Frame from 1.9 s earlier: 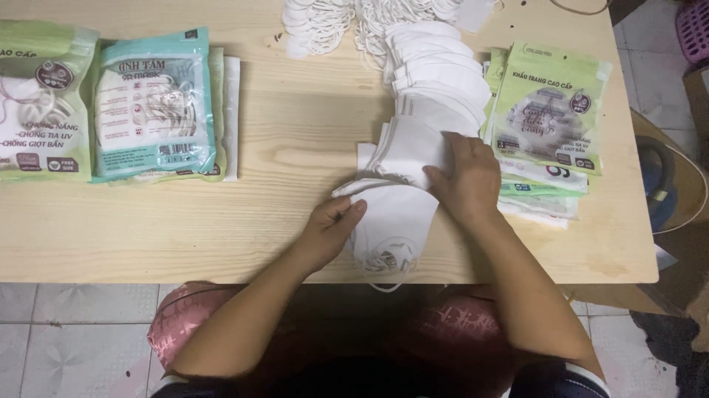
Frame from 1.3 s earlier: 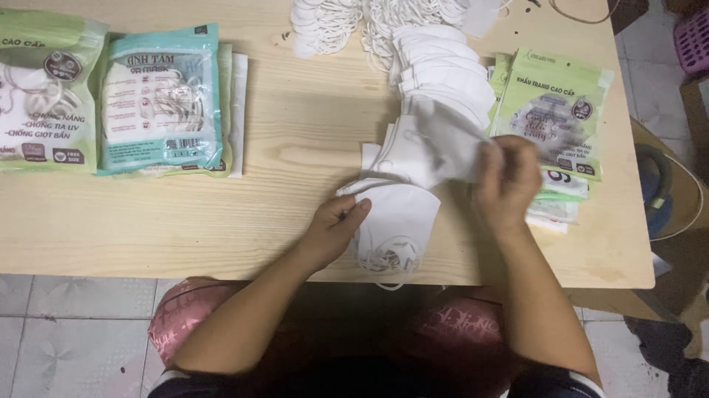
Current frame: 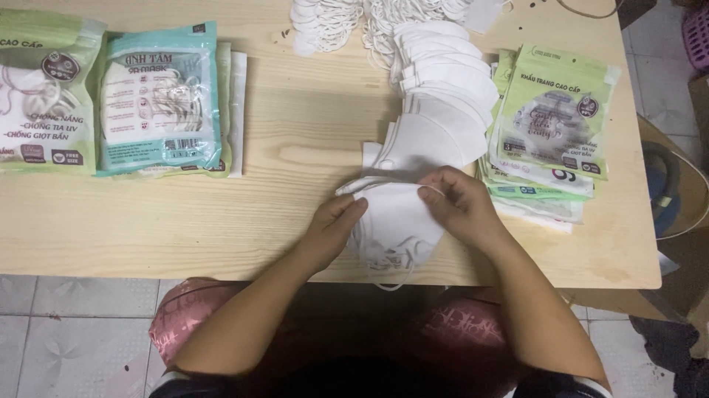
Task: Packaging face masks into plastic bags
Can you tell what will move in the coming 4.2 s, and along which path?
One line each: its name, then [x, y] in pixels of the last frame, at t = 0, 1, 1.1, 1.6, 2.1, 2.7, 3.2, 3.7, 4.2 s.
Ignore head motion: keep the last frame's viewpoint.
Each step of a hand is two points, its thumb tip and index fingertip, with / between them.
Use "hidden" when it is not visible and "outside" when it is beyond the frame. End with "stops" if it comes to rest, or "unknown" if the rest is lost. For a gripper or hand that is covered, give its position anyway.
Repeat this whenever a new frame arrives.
white folded face mask: hidden [424, 147] [424, 147] [421, 152] [423, 191] [395, 214] [392, 216] hidden hidden
white folded face mask: hidden hidden hidden hidden hidden [426, 146] [426, 146] [421, 148] [460, 150]
left hand: [352, 205]/[365, 202] [355, 208]/[367, 202] [356, 208]/[368, 202] [368, 204]/[373, 191] [371, 198]/[377, 175] [351, 192]/[368, 187] [348, 202]/[361, 197] [352, 198]/[364, 187] [346, 202]/[358, 195]
right hand: [423, 194]/[420, 185] [430, 168]/[436, 152] [434, 163]/[449, 136] [435, 166]/[447, 158] [445, 198]/[465, 135] [414, 202]/[417, 209] [401, 198]/[401, 204] [429, 171]/[446, 139] [507, 149]/[508, 145]

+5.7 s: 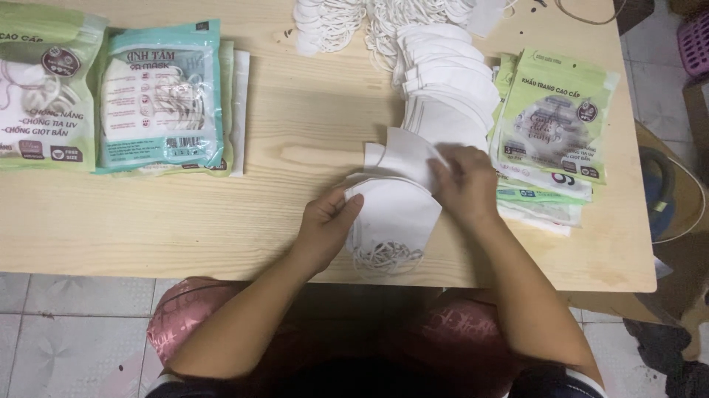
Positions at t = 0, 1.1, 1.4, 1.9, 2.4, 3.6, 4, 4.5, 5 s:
stack of white face masks: [392, 220] [396, 227] [394, 227] [393, 220] [397, 225] [402, 227] [400, 238] [389, 209] [383, 211]
white folded face mask: [412, 157] [398, 229] hidden hidden hidden hidden hidden hidden hidden
white folded face mask: [373, 156] [373, 156] [375, 160] [413, 157] [416, 232] [408, 231] hidden hidden hidden
left hand: [353, 200]/[360, 189] [366, 208]/[377, 199] [368, 208]/[377, 203] [364, 203]/[369, 205] [360, 192]/[369, 192] [364, 191]/[382, 192] [372, 210]/[375, 217] [349, 199]/[363, 202] [341, 189]/[357, 193]
right hand: [428, 161]/[439, 151] [414, 165]/[412, 156] [375, 168]/[378, 143] [430, 144]/[431, 127] [408, 208]/[410, 195] [417, 161]/[411, 155] [382, 214]/[378, 166] [423, 155]/[428, 115] [428, 148]/[437, 124]

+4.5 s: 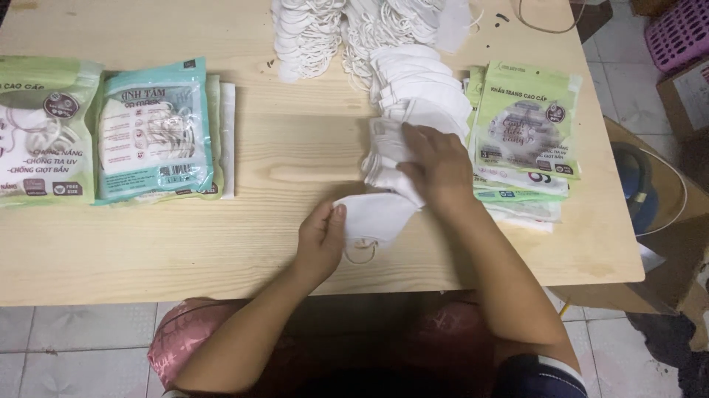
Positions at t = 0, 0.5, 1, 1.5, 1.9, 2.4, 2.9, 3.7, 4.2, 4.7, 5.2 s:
stack of white face masks: [374, 218] [370, 220] [372, 225] [377, 245] [370, 228] [360, 225] [372, 236] [366, 228] [365, 228] [355, 226] [364, 229]
white folded face mask: hidden [405, 155] [403, 157] [404, 160] [401, 160] [421, 208] [381, 237] hidden hidden hidden hidden
white folded face mask: hidden hidden hidden hidden hidden hidden [400, 169] [400, 169] [397, 172] [402, 200] [367, 230]
left hand: [336, 211]/[350, 214] [328, 203]/[344, 205] [334, 207]/[349, 206] [351, 218]/[363, 222] [339, 209]/[351, 207] [339, 207]/[351, 204] [334, 208]/[348, 201] [340, 211]/[348, 202] [337, 209]/[345, 203] stops
right hand: [404, 165]/[404, 128] [407, 159]/[413, 135] [417, 153]/[416, 150] [412, 165]/[417, 155] [413, 161]/[414, 160] [433, 170]/[444, 159] [381, 209]/[383, 201] [413, 173]/[420, 155] [417, 163]/[416, 160] [431, 171]/[433, 167] [367, 206]/[370, 203]

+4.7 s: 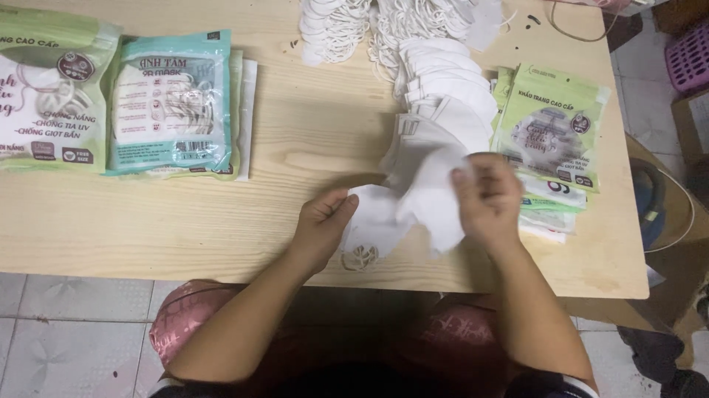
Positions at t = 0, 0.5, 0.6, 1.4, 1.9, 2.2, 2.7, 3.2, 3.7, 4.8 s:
white folded face mask: [434, 199] [390, 226] [389, 227] hidden hidden hidden hidden hidden hidden hidden
white folded face mask: hidden [427, 164] [427, 164] [427, 164] [417, 175] [434, 176] [391, 224] [388, 225] hidden hidden
white folded face mask: hidden hidden hidden hidden hidden hidden [432, 162] [432, 162] [420, 170] [393, 223]
right hand: [459, 172]/[461, 168] [386, 201]/[389, 198] [385, 202]/[388, 200] [432, 171]/[444, 150] [427, 167]/[439, 166] [472, 162]/[479, 161] [391, 203]/[394, 197] [382, 201]/[387, 197] [430, 174]/[445, 152] [393, 216]/[390, 186]

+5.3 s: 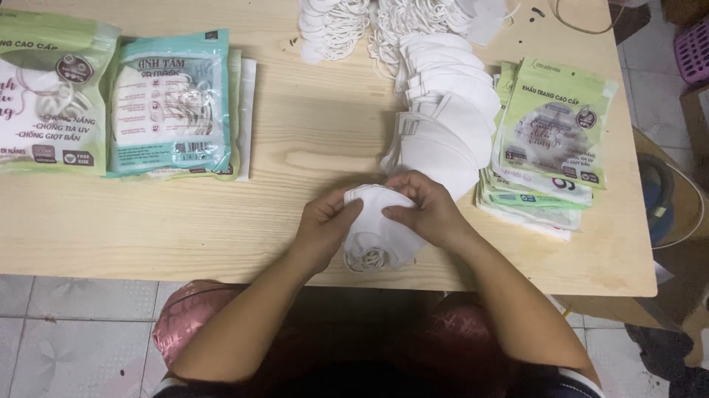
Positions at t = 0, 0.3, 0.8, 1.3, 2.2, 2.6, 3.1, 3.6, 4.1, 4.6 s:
white folded face mask: [434, 159] [434, 159] [434, 159] [421, 172] [396, 228] [390, 228] hidden hidden hidden hidden
right hand: [382, 215]/[382, 187] [417, 178]/[423, 162] [436, 171]/[441, 158] [441, 173]/[443, 152] [397, 216]/[400, 218] [389, 213]/[389, 210] [432, 173]/[438, 153] [438, 167]/[440, 164] [437, 165]/[438, 166] [439, 163]/[442, 162]

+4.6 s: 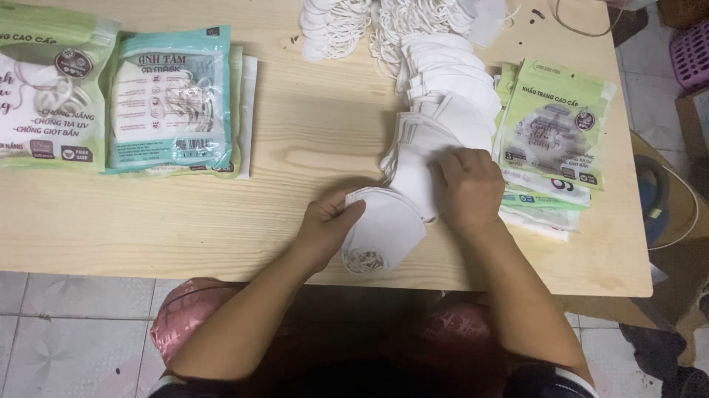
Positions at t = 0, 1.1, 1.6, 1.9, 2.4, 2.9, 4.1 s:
white folded face mask: [417, 174] [408, 221] [388, 223] hidden hidden hidden hidden
white folded face mask: hidden [423, 162] [423, 162] [423, 162] [416, 175] [411, 216] [397, 223]
white folded face mask: hidden hidden hidden hidden hidden [433, 153] [423, 163]
right hand: [439, 163]/[443, 161] [412, 198]/[407, 190] [393, 199]/[394, 194] [425, 169]/[439, 155] [434, 167]/[438, 158] [416, 201]/[421, 192] [440, 154]/[443, 148]

